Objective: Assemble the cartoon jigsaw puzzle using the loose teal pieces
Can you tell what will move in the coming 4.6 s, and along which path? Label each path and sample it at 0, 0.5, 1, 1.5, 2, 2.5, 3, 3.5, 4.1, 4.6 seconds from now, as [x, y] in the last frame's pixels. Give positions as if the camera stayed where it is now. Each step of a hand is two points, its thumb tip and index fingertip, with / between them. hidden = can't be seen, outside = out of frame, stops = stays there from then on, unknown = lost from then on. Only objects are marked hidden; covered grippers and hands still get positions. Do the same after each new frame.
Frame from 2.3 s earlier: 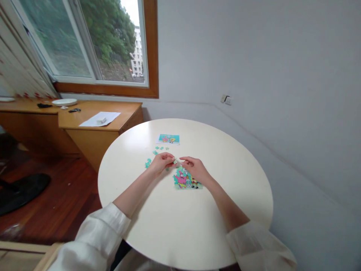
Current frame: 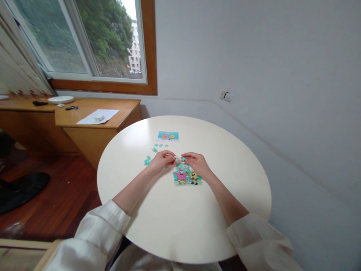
teal jigsaw piece: [183, 159] [183, 159] [183, 159] [178, 160] [175, 167] stops
left hand: [177, 158]/[175, 157] [175, 155]/[173, 157] [174, 155]/[172, 158] [172, 153]/[169, 154] [171, 153]/[168, 154] [172, 154]/[168, 153] [172, 154]/[168, 154] [172, 155]/[169, 155] [173, 158]/[172, 158] [176, 159]/[175, 159]
right hand: [184, 161]/[182, 157] [184, 161]/[182, 156] [183, 162]/[181, 156] [179, 163]/[176, 159] [175, 168]/[173, 165] [175, 169]/[173, 167] [175, 168]/[173, 167] [177, 165]/[176, 161] [179, 162]/[176, 156] [178, 162]/[176, 158]

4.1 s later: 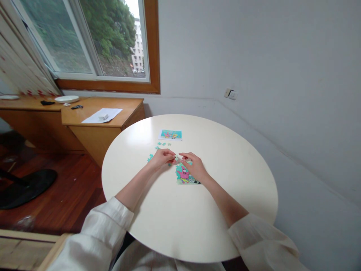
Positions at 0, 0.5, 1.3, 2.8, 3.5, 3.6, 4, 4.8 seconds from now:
partly assembled cartoon puzzle: [189, 176] [189, 176] [189, 176] [189, 176] [189, 176] [189, 176] [192, 173] [189, 167]
pale teal jigsaw piece: [176, 157] [180, 158] [198, 153] [197, 156] [197, 158] [198, 156] [199, 160] [201, 166]
left hand: [176, 157]/[175, 156] [179, 158]/[178, 158] [175, 151]/[173, 153] [176, 152]/[173, 153] [179, 158]/[178, 158] [178, 158]/[178, 158] [185, 168]/[187, 165] unknown
right hand: [182, 161]/[179, 155] [181, 161]/[179, 157] [197, 153]/[196, 152] [199, 156]/[195, 154] [197, 159]/[199, 158] [198, 159]/[197, 155] [198, 158]/[199, 157] [200, 166]/[200, 164]

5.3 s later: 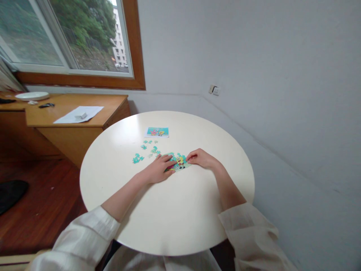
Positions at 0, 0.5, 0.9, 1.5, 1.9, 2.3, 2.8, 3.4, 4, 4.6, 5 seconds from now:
pale teal jigsaw piece: [188, 163] [188, 165] [188, 165] [191, 175] stops
left hand: [174, 171]/[178, 163] [174, 171]/[178, 163] [174, 170]/[178, 163] [173, 174]/[178, 173] [161, 153]/[164, 153] [156, 154]/[156, 152] [156, 154]/[156, 153] [153, 147]/[155, 149] [155, 145]/[153, 144] [157, 145]/[153, 142] [159, 147]/[158, 146]
right hand: [188, 163]/[187, 162] [187, 164]/[188, 158] [188, 162]/[190, 158] [186, 155]/[189, 155] [187, 154]/[188, 154] [187, 154]/[187, 155] stops

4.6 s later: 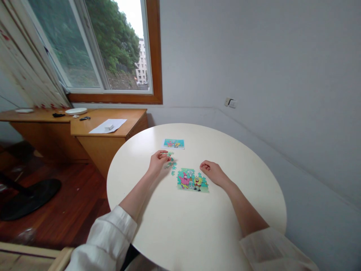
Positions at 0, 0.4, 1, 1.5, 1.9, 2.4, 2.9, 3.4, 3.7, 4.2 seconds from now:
teal jigsaw piece: [169, 154] [172, 158] [173, 161] [182, 167] [185, 170] [195, 169] stops
left hand: [171, 156]/[167, 153] [173, 158]/[172, 157] [175, 161]/[173, 160] [186, 169]/[182, 166] [186, 167]/[182, 166] [186, 181]/[190, 173] [186, 184]/[190, 176] stops
right hand: [201, 168]/[201, 170] [201, 169]/[200, 170] [200, 169]/[200, 170] [185, 170]/[180, 169] [186, 170]/[182, 169] [193, 168]/[194, 168] stops

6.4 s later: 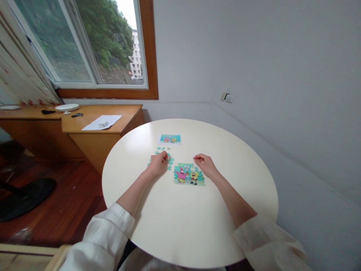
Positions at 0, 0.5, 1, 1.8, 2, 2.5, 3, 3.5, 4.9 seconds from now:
teal jigsaw piece: [168, 157] [181, 164] [184, 163] [197, 164] [196, 164] [196, 164] [196, 164] [196, 164] [181, 164]
left hand: [165, 161]/[168, 160] [181, 163]/[178, 164] [182, 165]/[180, 165] [180, 169]/[180, 170] [179, 169]/[180, 170] [179, 170]/[181, 171] [180, 170]/[180, 171] [180, 170]/[180, 171] [181, 166]/[182, 163]
right hand: [196, 161]/[194, 160] [183, 165]/[181, 163] [185, 165]/[183, 162] [196, 164]/[195, 163] [196, 164]/[194, 164] [196, 164]/[195, 165] [196, 164]/[195, 165] [195, 164]/[195, 165] [182, 164]/[182, 163]

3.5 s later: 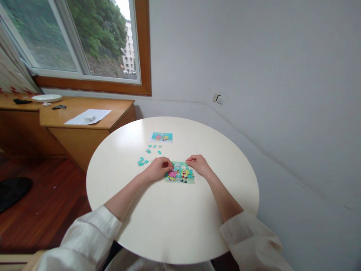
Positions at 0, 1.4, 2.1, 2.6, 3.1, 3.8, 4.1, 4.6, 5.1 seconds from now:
teal jigsaw piece: [187, 163] [173, 162] [165, 161] [166, 163] stops
left hand: [171, 168]/[172, 169] [173, 164]/[173, 162] [163, 160]/[164, 161] [165, 161]/[165, 162] [165, 161]/[166, 163] [161, 158]/[163, 159] [152, 149]/[153, 150] stops
right hand: [186, 163]/[186, 163] [174, 163]/[174, 162] [177, 164]/[174, 163] [176, 165]/[173, 166] [176, 165]/[172, 166] [177, 165]/[173, 165] [180, 160]/[176, 160] [184, 157]/[181, 157] [189, 156]/[186, 155]

